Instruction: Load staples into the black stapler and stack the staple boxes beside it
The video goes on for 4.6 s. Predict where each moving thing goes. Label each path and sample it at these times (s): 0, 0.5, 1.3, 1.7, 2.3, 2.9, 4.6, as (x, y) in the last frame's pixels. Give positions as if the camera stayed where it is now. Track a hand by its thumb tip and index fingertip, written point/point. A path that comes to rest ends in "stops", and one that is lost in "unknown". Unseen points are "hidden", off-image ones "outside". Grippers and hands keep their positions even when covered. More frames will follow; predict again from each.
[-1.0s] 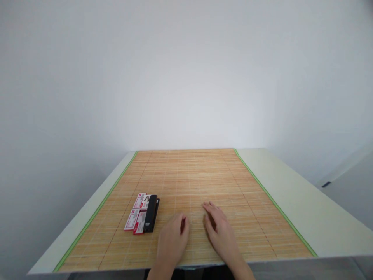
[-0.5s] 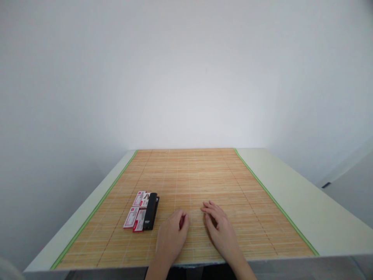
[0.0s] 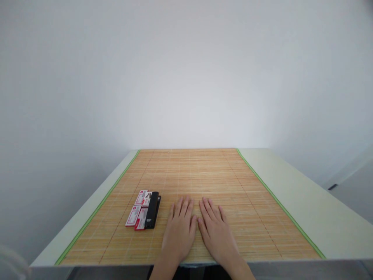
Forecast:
black stapler: (153, 210) (153, 210) (153, 210) (153, 210) (153, 210) (153, 208) (208, 203)
left hand: (194, 218)/(196, 202) (193, 216)/(196, 200) (194, 217)/(195, 201) (194, 218)/(195, 202) (195, 222)/(196, 205) (192, 229)/(199, 213) (171, 221)/(171, 208)

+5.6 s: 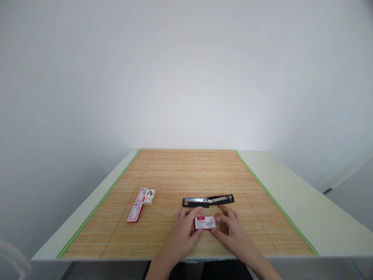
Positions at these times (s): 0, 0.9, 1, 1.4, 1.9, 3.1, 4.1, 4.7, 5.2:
black stapler: (208, 201) (208, 201) (208, 201) (208, 201) (208, 201) (214, 210) (214, 211) (199, 211) (204, 209)
red and white staple box with gray picture: (205, 222) (195, 223) (195, 223) (199, 223) (206, 224) stops
left hand: (200, 232)/(203, 209) (191, 232)/(192, 220) (191, 232)/(192, 221) (191, 232)/(192, 220) (197, 233)/(200, 222) (194, 222)/(194, 212) (194, 221)/(194, 212) (194, 222)/(194, 211) (191, 217)/(192, 206)
right hand: (214, 228)/(215, 226) (200, 221)/(201, 224) (199, 219)/(200, 221) (209, 220)/(208, 222) (216, 230)/(210, 223) (197, 213)/(195, 213) (230, 203)/(231, 192) (197, 209)/(201, 207) (208, 211)/(207, 210)

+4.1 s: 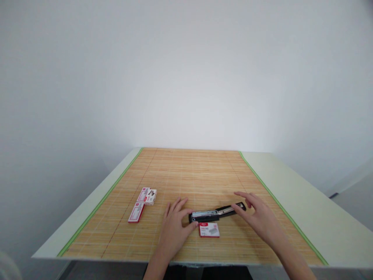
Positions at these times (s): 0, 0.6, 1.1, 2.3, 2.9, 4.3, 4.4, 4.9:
black stapler: (217, 214) (202, 213) (206, 211) (219, 209) (213, 217) stops
red and white staple box with gray picture: (209, 229) (209, 229) (209, 229) (196, 225) (207, 225) (210, 232) stops
red staple box with white label: (143, 194) (143, 194) (143, 194) (143, 194) (143, 194) (137, 191) (151, 193) (208, 227)
left hand: (196, 223)/(196, 213) (196, 224)/(197, 213) (193, 219)/(195, 208) (199, 243)/(196, 217) (213, 244)/(210, 218) (144, 193)/(140, 183) (155, 198)/(153, 186) (211, 249)/(208, 211)
right hand: (234, 205)/(235, 194) (200, 211)/(204, 209) (211, 214)/(209, 212) (219, 216)/(218, 208) (221, 236)/(215, 221) (221, 237)/(218, 212) (220, 237)/(217, 212) (221, 236)/(217, 217)

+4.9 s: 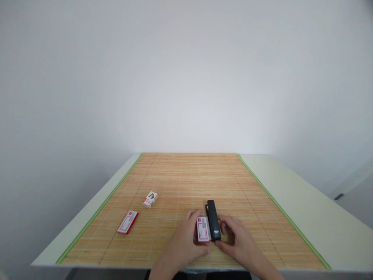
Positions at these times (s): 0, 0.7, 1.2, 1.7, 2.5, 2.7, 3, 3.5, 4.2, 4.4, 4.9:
black stapler: (213, 220) (213, 220) (213, 220) (213, 220) (213, 220) (213, 220) (213, 220) (213, 220) (239, 215) (253, 212) (256, 210)
red staple box with white label: (128, 222) (128, 222) (136, 226) (203, 226) (205, 225) (205, 225) (205, 225) (205, 225) (231, 218) (245, 215) (249, 216)
small white staple box: (150, 199) (150, 199) (150, 199) (150, 199) (155, 199) (182, 201) (201, 205) (202, 206) (224, 202) (237, 199) (240, 199)
left hand: (209, 254)/(206, 214) (161, 221)/(160, 206) (137, 236)/(139, 216) (207, 241)/(206, 216) (156, 195)/(154, 195) (183, 197)/(181, 197) (201, 203)/(201, 203) (197, 216)/(195, 208) unknown
right hand: (220, 241)/(215, 221) (219, 241)/(216, 222) (219, 241)/(215, 222) (220, 242)/(215, 224) (215, 241)/(217, 210) (215, 242)/(215, 212) (215, 242)/(213, 213) (215, 242)/(214, 213) (241, 235)/(236, 211) (256, 231)/(250, 210) (260, 230)/(254, 210)

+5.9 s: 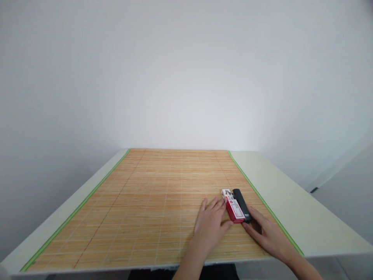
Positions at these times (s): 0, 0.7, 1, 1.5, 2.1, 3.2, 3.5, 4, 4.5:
left hand: (234, 223)/(231, 201) (202, 213)/(206, 203) (175, 208)/(175, 194) stops
right hand: (245, 225)/(241, 204) (258, 219)/(256, 198) (195, 215)/(195, 197) unknown

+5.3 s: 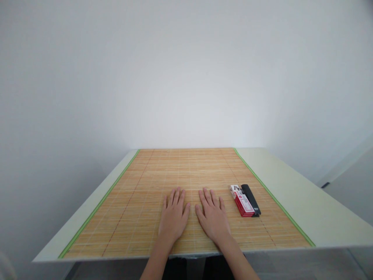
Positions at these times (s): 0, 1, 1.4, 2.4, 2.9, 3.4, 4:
left hand: (188, 205)/(186, 191) (188, 205)/(186, 192) (188, 205)/(186, 192) (193, 204)/(201, 207) unknown

